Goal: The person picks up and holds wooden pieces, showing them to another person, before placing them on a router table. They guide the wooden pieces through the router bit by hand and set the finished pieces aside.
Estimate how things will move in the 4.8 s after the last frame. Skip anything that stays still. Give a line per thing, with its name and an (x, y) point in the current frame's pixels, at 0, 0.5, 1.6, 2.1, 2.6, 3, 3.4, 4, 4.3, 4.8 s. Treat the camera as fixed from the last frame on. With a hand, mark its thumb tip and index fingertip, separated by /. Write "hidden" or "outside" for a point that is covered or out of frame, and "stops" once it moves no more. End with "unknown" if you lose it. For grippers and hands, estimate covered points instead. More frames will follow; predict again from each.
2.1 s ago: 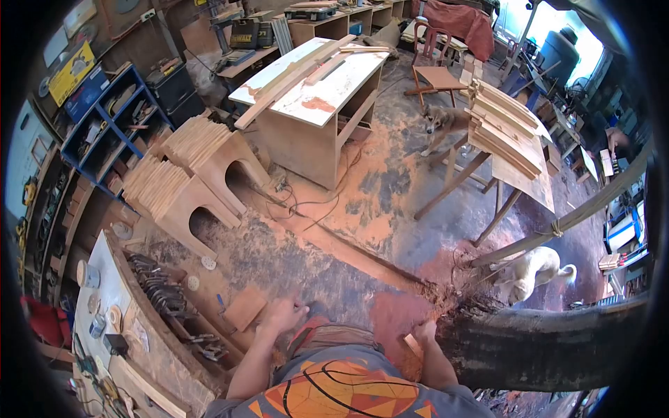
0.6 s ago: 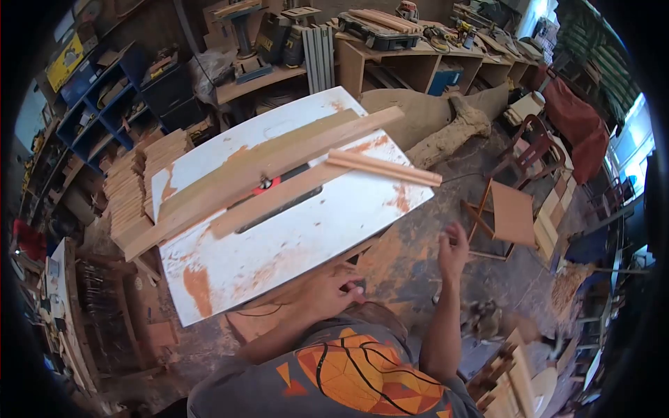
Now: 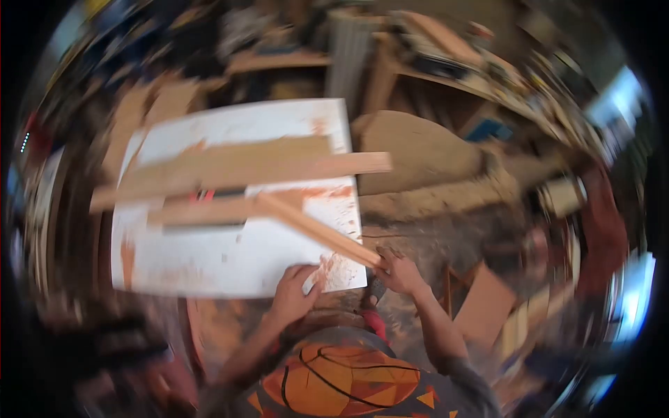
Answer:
grooved wooden piece: (319, 230) (346, 221) (319, 240) (319, 240) (319, 240) (319, 240) (319, 240) (310, 238) stops
left hand: (320, 284)/(317, 267) (371, 303)/(347, 292) (386, 296)/(366, 299) (426, 237)/(411, 241) (433, 259)/(423, 268) (401, 392)/(391, 399) outside outside outside outside
right hand: (375, 273)/(376, 249) (403, 271)/(395, 261) (396, 225)/(384, 206) (457, 55)/(458, 48) (441, 44)/(443, 36) (432, 104)/(425, 94) (388, 236)/(373, 214) (362, 245)/(348, 231) (366, 244)/(350, 228) (365, 239)/(351, 219)

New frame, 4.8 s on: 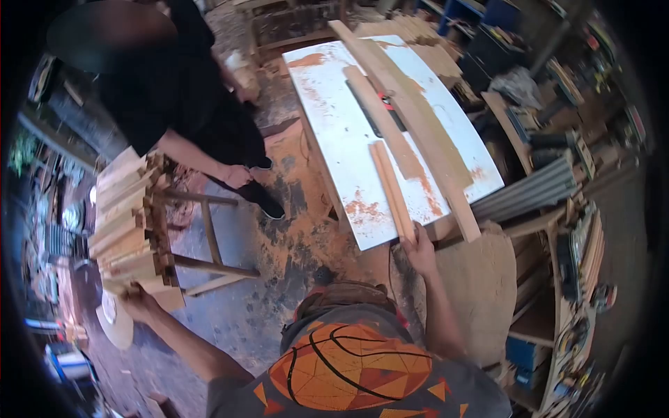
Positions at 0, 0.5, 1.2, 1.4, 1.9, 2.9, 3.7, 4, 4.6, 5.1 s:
grooved wooden piece: (393, 191) (396, 205) stops
curved square-edged wooden piece: (125, 280) (174, 368) (347, 300) (369, 299) (392, 291) (452, 272) (531, 261) (534, 261) (522, 232) (529, 228)
rounded curved wooden piece: (592, 247) (592, 247) (592, 247) (598, 248) (556, 211) (533, 224) stops
left hand: (123, 289)/(122, 284) (186, 348)/(182, 347) (368, 311)/(356, 309) (382, 312)/(374, 309) (397, 327)/(386, 322) (445, 308)/(433, 299) (503, 282)/(501, 266) (507, 287)/(500, 259) (460, 296)/(448, 279) (476, 309)/(471, 290)
right hand: (404, 238)/(417, 221) (457, 266)/(459, 258) (574, 272)/(581, 272) (587, 260)/(592, 260) (555, 257)/(545, 243) (475, 292)/(467, 280) (522, 295)/(506, 286) (523, 293)/(513, 288) (518, 265)/(521, 257) (527, 258)/(532, 252)

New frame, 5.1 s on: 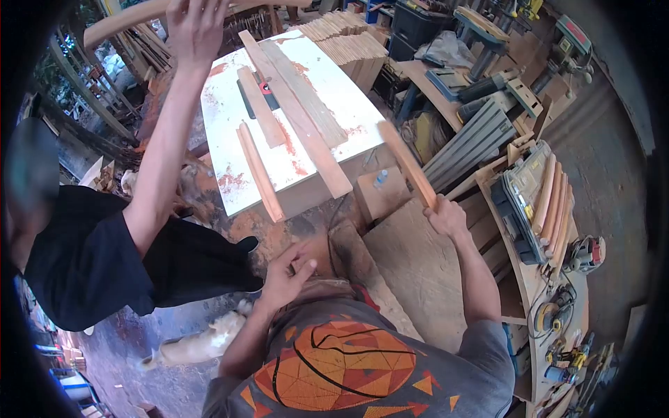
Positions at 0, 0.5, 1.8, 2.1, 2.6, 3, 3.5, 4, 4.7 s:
grooved wooden piece: (258, 171) (258, 171) (258, 171) (258, 171) (258, 171) (258, 170) (257, 169) (246, 158) (238, 147)
curved square-edged wooden piece: (409, 167) (418, 213) (387, 213) (382, 213) (362, 214) (273, 194) (200, 174) (176, 163) (191, 134)
left hand: (313, 262)/(306, 239) (511, 376)/(535, 357) (387, 238)/(387, 225) (382, 242)/(372, 218) (366, 209)/(372, 211) (284, 185)/(279, 185) (191, 157)/(198, 155) (167, 147)/(176, 147) (188, 115)/(194, 117)
right hand: (427, 209)/(439, 202) (411, 260)/(407, 261) (401, 276)/(380, 269) (395, 274)/(374, 269) (391, 266)/(365, 272) (316, 253)/(315, 242) (277, 210)/(288, 204) (254, 200)/(268, 193) (248, 173)/(270, 166)

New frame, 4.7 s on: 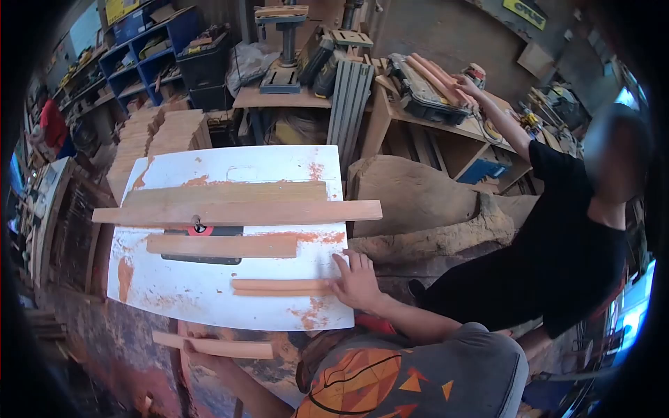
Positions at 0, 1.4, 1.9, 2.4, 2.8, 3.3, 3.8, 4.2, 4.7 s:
curved square-edged wooden piece: (213, 346) (187, 301) (185, 308) (182, 309) (179, 311) stops
left hand: (185, 339)/(190, 332) (153, 291)/(155, 273) (166, 299)/(181, 294) (164, 297)/(172, 293) (159, 304)/(169, 299) (155, 303)/(163, 302) (153, 304)/(163, 300) stops
right hand: (330, 284)/(337, 257) (249, 368)/(218, 341) (240, 362)/(208, 332) (231, 367)/(199, 337) (222, 339)/(203, 301) (216, 366)/(192, 354) (210, 359)/(181, 344) (214, 362)/(179, 339) (219, 365)/(187, 342)

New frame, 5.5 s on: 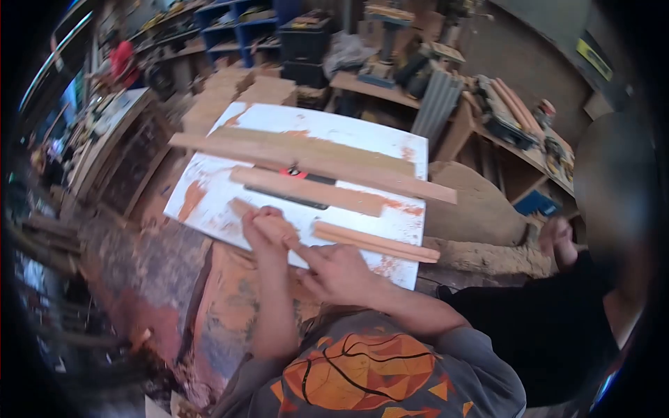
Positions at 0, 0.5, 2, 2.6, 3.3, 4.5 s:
curved square-edged wooden piece: (266, 224) (264, 223) (266, 224) (269, 225) (280, 234) (298, 204)
left hand: (249, 213)/(263, 215) (250, 209)/(259, 208) (252, 210)/(261, 209) (255, 210)/(264, 210) (268, 217)/(273, 218) (295, 190)/(299, 193)
right hand: (304, 277)/(289, 244) (311, 270)/(294, 233) (317, 261)/(308, 234) (316, 272)/(302, 240) (330, 303)/(319, 261) (354, 293)/(354, 250)

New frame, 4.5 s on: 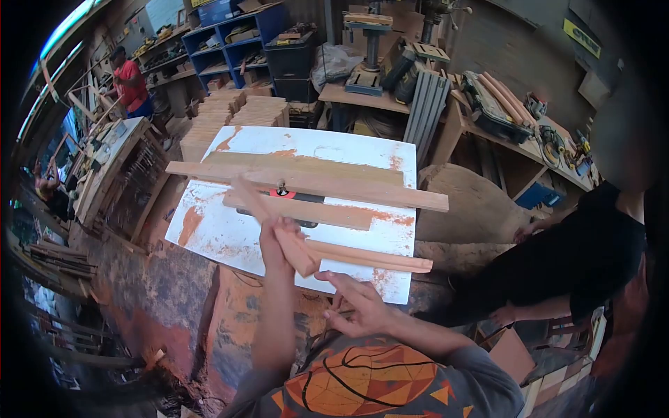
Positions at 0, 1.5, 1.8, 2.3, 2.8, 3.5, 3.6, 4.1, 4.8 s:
curved square-edged wooden piece: (278, 228) (294, 147) (295, 150) (297, 144) (298, 145) (284, 184) (280, 186) (261, 199) (293, 233)
left hand: (274, 214)/(279, 216) (297, 133)/(299, 137) (296, 136)/(300, 141) (298, 131)/(303, 136) (298, 132)/(303, 137) (269, 162)/(275, 167) (265, 165)/(270, 170) (244, 181)/(248, 184) (306, 273)/(291, 257)
right hand: (331, 312)/(324, 272) (388, 307)/(412, 266) (387, 305)/(399, 271) (387, 303)/(399, 268) (382, 294)/(391, 258) (316, 226)/(310, 179) (312, 229)/(302, 182) (288, 240)/(278, 196) (343, 286)/(344, 261)

